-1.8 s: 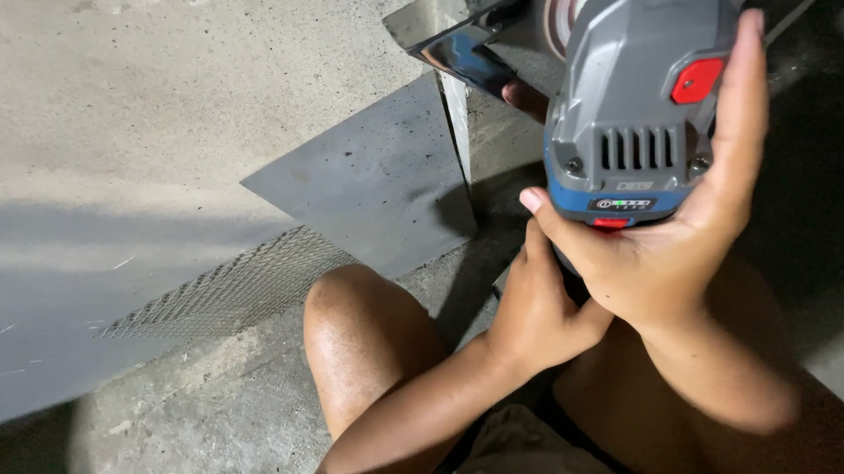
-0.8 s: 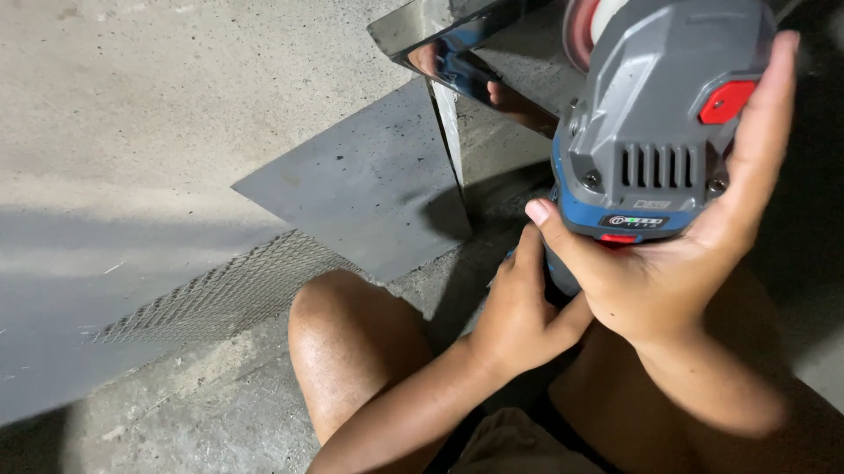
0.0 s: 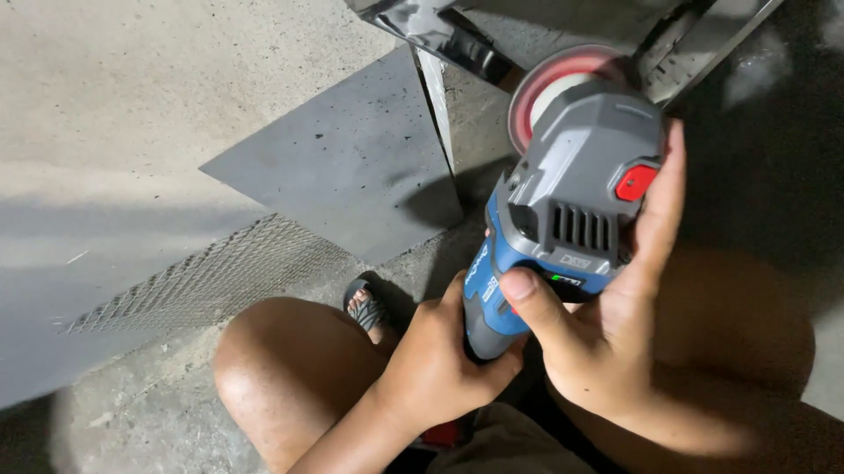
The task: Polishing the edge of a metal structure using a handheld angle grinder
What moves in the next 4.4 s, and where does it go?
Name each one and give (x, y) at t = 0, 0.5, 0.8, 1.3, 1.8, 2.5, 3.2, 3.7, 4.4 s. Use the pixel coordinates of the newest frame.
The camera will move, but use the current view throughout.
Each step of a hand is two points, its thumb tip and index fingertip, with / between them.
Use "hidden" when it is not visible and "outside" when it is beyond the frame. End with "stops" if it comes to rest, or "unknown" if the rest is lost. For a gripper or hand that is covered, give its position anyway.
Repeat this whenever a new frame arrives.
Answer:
blue and gray cordless angle grinder: (561, 230) (516, 242) (515, 234) (501, 234) (516, 236) (514, 231) (507, 234) (521, 231) (508, 230)
left hand: (516, 344)/(491, 301) (482, 341)/(460, 299) (483, 336)/(461, 291) (481, 335)/(452, 281) (493, 339)/(470, 301) (493, 338)/(467, 285) (489, 335)/(462, 284) (502, 338)/(475, 296) (498, 338)/(471, 285)
right hand: (517, 272)/(673, 133) (468, 286)/(608, 139) (462, 277)/(608, 128) (449, 284)/(592, 103) (476, 274)/(610, 122) (495, 268)/(608, 109) (485, 270)/(593, 98) (512, 261)/(611, 112) (492, 270)/(602, 85)

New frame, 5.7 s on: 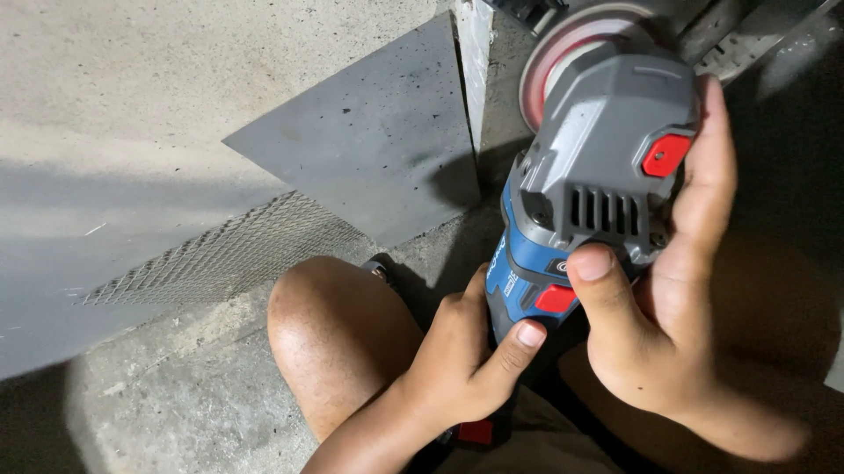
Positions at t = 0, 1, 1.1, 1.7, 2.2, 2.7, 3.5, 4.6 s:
blue and gray cordless angle grinder: (583, 221) (562, 218) (559, 221) (574, 218) (583, 220) (569, 222) (572, 219) (581, 225)
left hand: (537, 327)/(523, 292) (509, 324)/(511, 272) (507, 326)/(510, 269) (521, 323)/(524, 278) (531, 327)/(531, 296) (522, 326)/(526, 278) (524, 325)/(529, 281) (536, 326)/(540, 284)
right hand: (587, 252)/(710, 88) (565, 266)/(703, 51) (564, 270)/(700, 54) (581, 256)/(714, 65) (592, 250)/(715, 87) (578, 258)/(705, 68) (578, 257)/(704, 56) (593, 252)/(704, 72)

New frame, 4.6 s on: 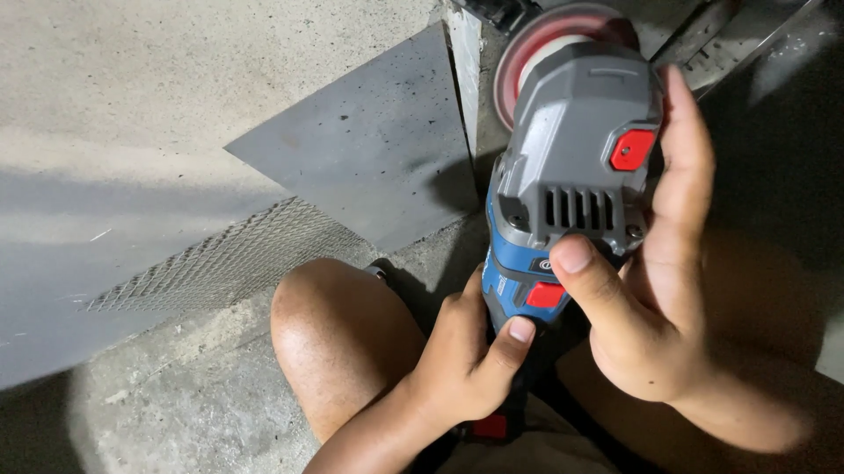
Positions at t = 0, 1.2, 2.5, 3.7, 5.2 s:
blue and gray cordless angle grinder: (564, 221) (560, 212) (576, 213) (567, 205) (594, 243)
left hand: (524, 320)/(530, 282) (517, 317)/(520, 276) (532, 317)/(532, 293) (518, 315)/(518, 275) (550, 362)/(529, 282)
right hand: (571, 244)/(671, 74) (564, 237)/(670, 47) (586, 234)/(685, 70) (574, 232)/(682, 33) (606, 279)/(721, 101)

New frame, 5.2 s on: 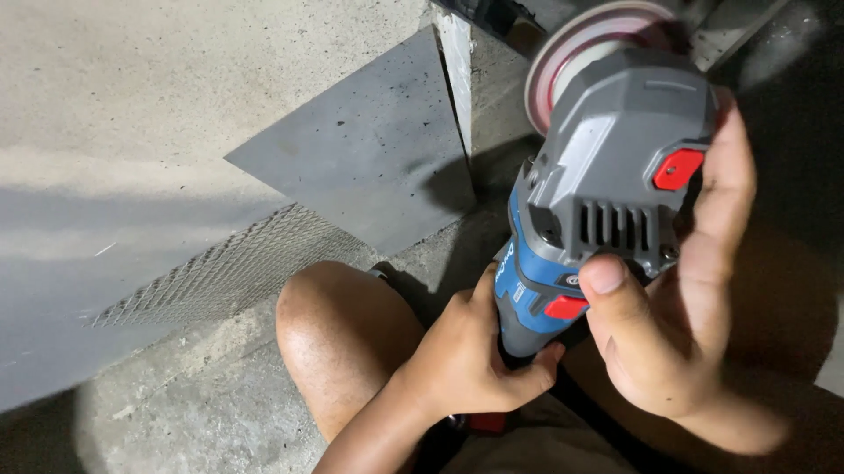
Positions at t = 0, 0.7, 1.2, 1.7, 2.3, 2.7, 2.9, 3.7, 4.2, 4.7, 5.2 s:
blue and gray cordless angle grinder: (591, 234) (578, 210) (558, 203) (545, 204) (549, 207) (559, 203) (555, 203) (569, 200) (568, 199) (557, 204) (568, 203)
left hand: (555, 353)/(530, 277) (544, 332)/(517, 278) (537, 325)/(517, 265) (530, 323)/(506, 266) (531, 327)/(501, 256) (538, 327)/(508, 268) (535, 327)/(505, 269) (544, 327)/(518, 269) (545, 326)/(519, 272) (535, 323)/(509, 265) (542, 325)/(512, 270)
right hand: (604, 267)/(704, 91) (596, 250)/(553, 175) (565, 226)/(506, 186) (537, 246)/(469, 228) (528, 249)/(511, 224) (541, 254)/(508, 222) (530, 247)/(495, 214) (572, 232)/(511, 192) (573, 230)/(515, 189) (563, 234)/(511, 187) (568, 234)/(512, 193)

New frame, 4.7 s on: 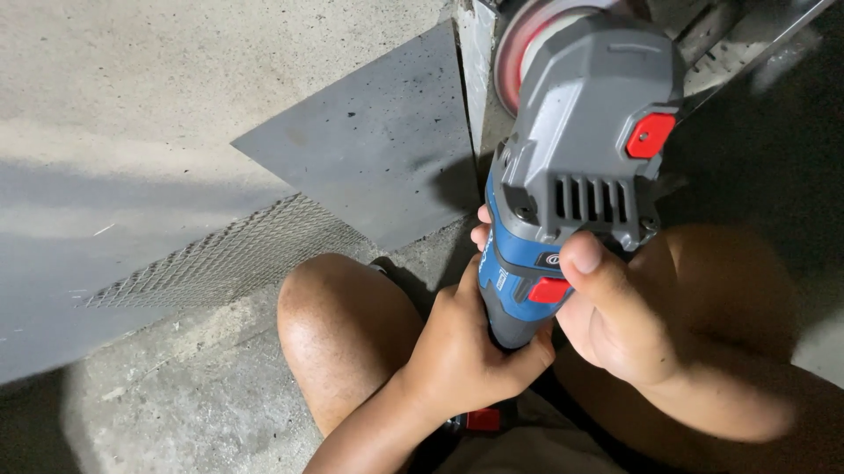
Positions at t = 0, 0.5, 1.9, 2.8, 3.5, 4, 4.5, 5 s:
blue and gray cordless angle grinder: (574, 212) (585, 212) (566, 210) (573, 206) (583, 207) (639, 204) (613, 211) (583, 201)
left hand: (542, 332)/(518, 271) (549, 334)/(520, 276) (539, 330)/(513, 266) (549, 330)/(520, 267) (551, 331)/(523, 270) (563, 393)/(565, 276) (562, 364)/(539, 273) (542, 344)/(518, 261)
right hand: (583, 244)/(527, 191) (587, 245)/(529, 198) (559, 246)/(535, 225) (569, 241)/(498, 198) (563, 243)/(512, 202) (719, 219)/(573, 177) (641, 242)/(555, 196) (591, 237)/(531, 191)

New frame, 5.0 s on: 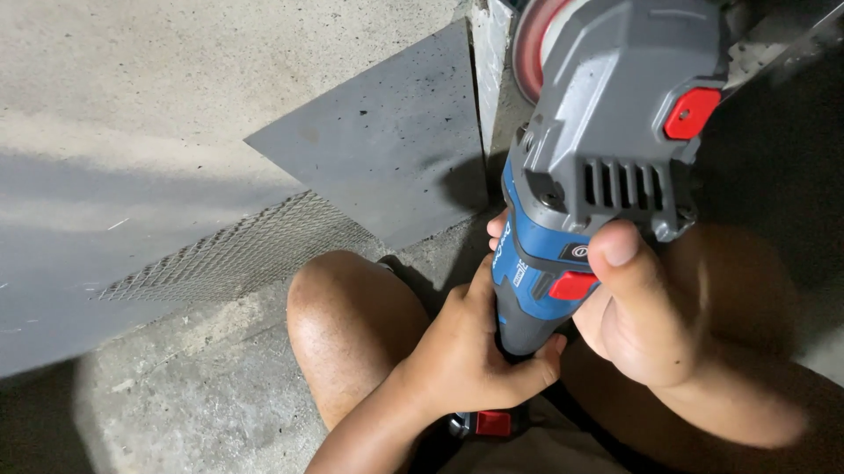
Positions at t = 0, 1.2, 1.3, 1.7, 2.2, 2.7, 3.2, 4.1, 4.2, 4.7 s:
blue and gray cordless angle grinder: (599, 201) (607, 197) (603, 198) (582, 200) (600, 199) (609, 194) (627, 195) (663, 206) (661, 206) (644, 210)
left hand: (553, 345)/(530, 261) (571, 344)/(545, 266) (568, 343)/(545, 262) (553, 335)/(533, 255) (562, 339)/(540, 267) (561, 354)/(542, 278) (559, 359)/(571, 291) (591, 400)/(596, 357) (585, 402)/(603, 355) (567, 419)/(597, 360)
right hand: (610, 238)/(547, 191) (618, 231)/(577, 176) (615, 232)/(569, 177) (565, 235)/(525, 179) (604, 232)/(568, 150) (640, 213)/(534, 185) (691, 203)/(579, 150) (687, 241)/(769, 99) (693, 243)/(759, 98) (681, 256)/(709, 108)

